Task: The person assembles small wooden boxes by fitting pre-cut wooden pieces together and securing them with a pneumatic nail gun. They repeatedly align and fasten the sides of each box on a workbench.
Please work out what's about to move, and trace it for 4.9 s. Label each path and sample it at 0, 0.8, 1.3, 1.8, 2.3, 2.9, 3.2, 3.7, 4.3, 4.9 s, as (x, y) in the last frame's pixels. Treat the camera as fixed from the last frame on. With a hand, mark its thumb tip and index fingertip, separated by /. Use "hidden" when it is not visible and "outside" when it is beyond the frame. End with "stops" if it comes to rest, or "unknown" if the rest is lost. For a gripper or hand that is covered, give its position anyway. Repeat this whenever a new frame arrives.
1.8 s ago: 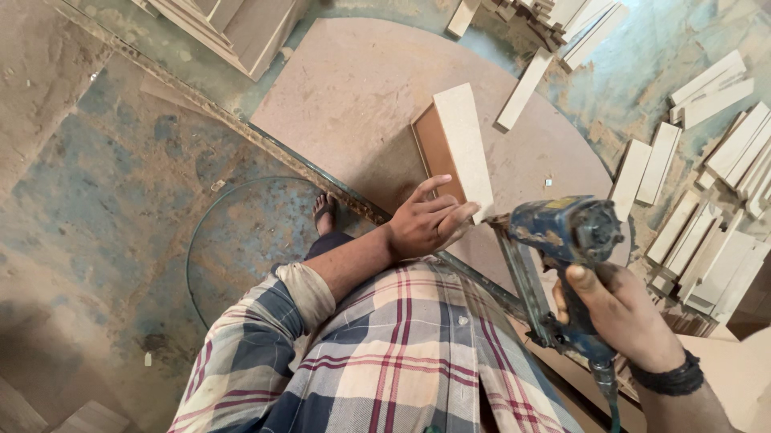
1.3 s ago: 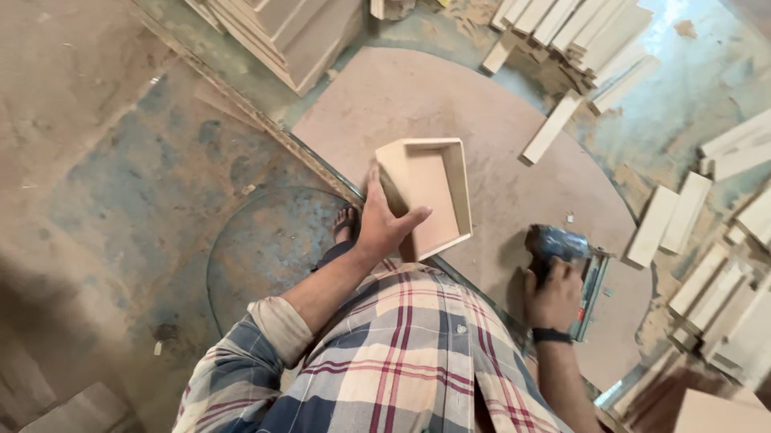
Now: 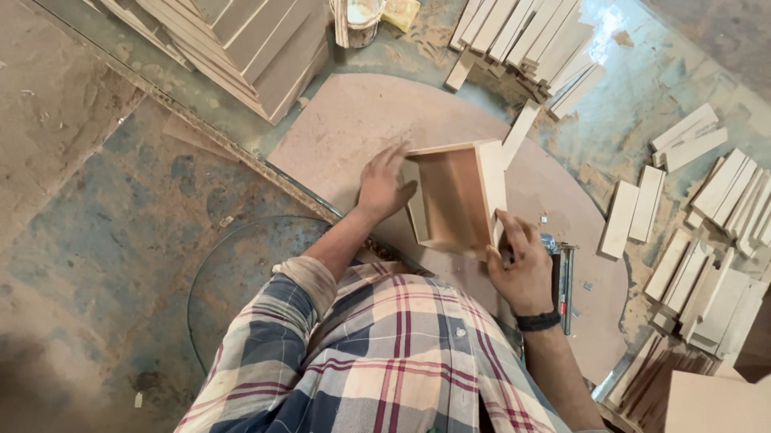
shallow square wooden box: (458, 197) (454, 210) (473, 226) (469, 235) (460, 228) (463, 225) (472, 226) (468, 225) (459, 218) (450, 171)
L-shaped wooden box side piece: hidden (463, 195) (582, 231) (551, 256) (501, 241) (470, 214) (480, 217) (476, 220) hidden hidden
left hand: (418, 181)/(413, 139) (442, 196)/(455, 169) (448, 209)/(470, 174) (445, 219)/(463, 184) (441, 216)/(448, 170) (447, 200)/(462, 178) (450, 197)/(466, 180) (446, 215)/(463, 173) (403, 201)/(417, 185) (408, 223)/(411, 192)
right hand: (490, 250)/(500, 211) (470, 232)/(468, 200) (559, 259)/(582, 235) (544, 274)/(555, 257) (500, 278)/(516, 250) (480, 253)/(484, 219) (490, 255)/(492, 220) (486, 265)/(496, 227) (481, 231)/(513, 201) (475, 163)/(486, 132)

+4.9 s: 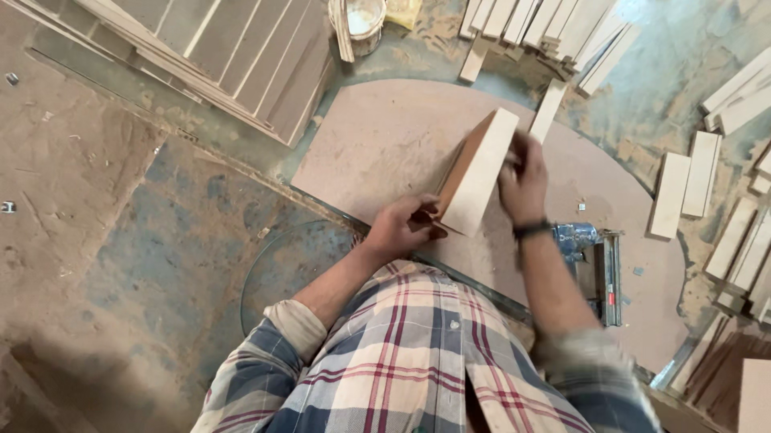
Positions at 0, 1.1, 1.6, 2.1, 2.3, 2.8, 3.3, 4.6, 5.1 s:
blue pneumatic nail gun: (587, 262) (587, 262) (587, 262) (587, 262) (587, 262) (578, 267) (514, 318) (491, 298) (487, 292)
left hand: (436, 230)/(436, 198) (434, 234)/(444, 224) (432, 228)/(444, 219) (430, 224)/(448, 217) (427, 226)/(444, 218) (434, 228)/(450, 219) (443, 228)/(452, 229) (446, 227)/(472, 213) (442, 234)/(471, 201)
right hand: (501, 161)/(509, 126) (465, 245)/(470, 232) (465, 242)/(466, 229) (472, 255)/(488, 225) (464, 268)/(480, 232) (547, 266)/(600, 256) (530, 315)/(511, 332) (525, 308)/(498, 318) (526, 300)/(491, 319)

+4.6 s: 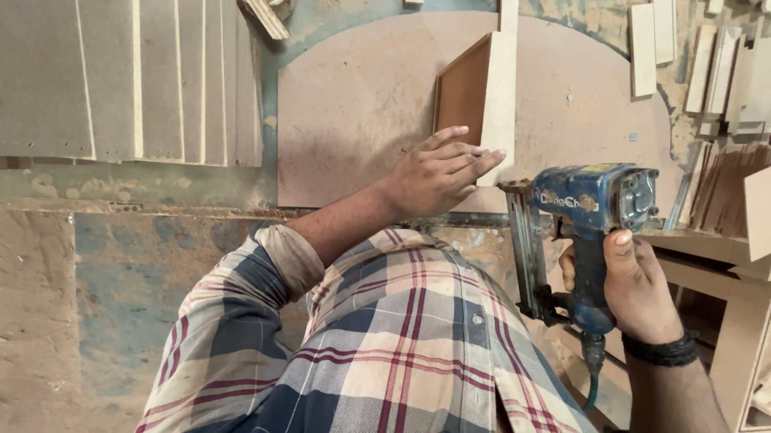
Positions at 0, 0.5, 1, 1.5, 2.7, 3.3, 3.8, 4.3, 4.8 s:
blue pneumatic nail gun: (581, 238) (572, 233) (595, 180) (556, 160) stops
shallow square wooden box: (478, 106) (479, 104) (480, 108) (517, 102) (468, 83) (481, 83) (482, 79) (470, 77) (473, 76)
left hand: (474, 177)/(501, 154) (468, 184)/(497, 142) (468, 199)/(456, 114) (478, 166)/(494, 85) (476, 150)/(470, 108) (477, 151)/(477, 121) (474, 152)/(473, 128) (475, 160)/(476, 125) (477, 163)/(471, 111)
right hand: (621, 235)/(571, 246) (614, 226)/(562, 249) (588, 162)/(592, 172) (511, 119)/(528, 73) (473, 145)/(478, 142) (482, 148)/(482, 124) (476, 149)/(476, 125) (465, 161)/(464, 150) (469, 160)/(467, 147)

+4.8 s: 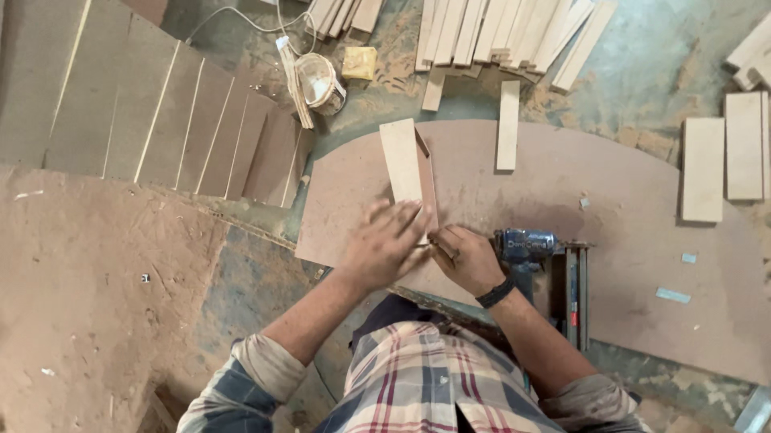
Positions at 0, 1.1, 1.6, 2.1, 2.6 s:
shallow square wooden box: (408, 176) (409, 196) stops
left hand: (429, 252)/(425, 204) (393, 149)/(397, 133) (388, 152)/(392, 136) (385, 156)/(390, 139) (375, 184)/(402, 146)
right hand: (433, 248)/(431, 236) (424, 182)/(426, 166) (426, 188)/(428, 165) (428, 203)/(423, 167) (440, 224)/(441, 200)

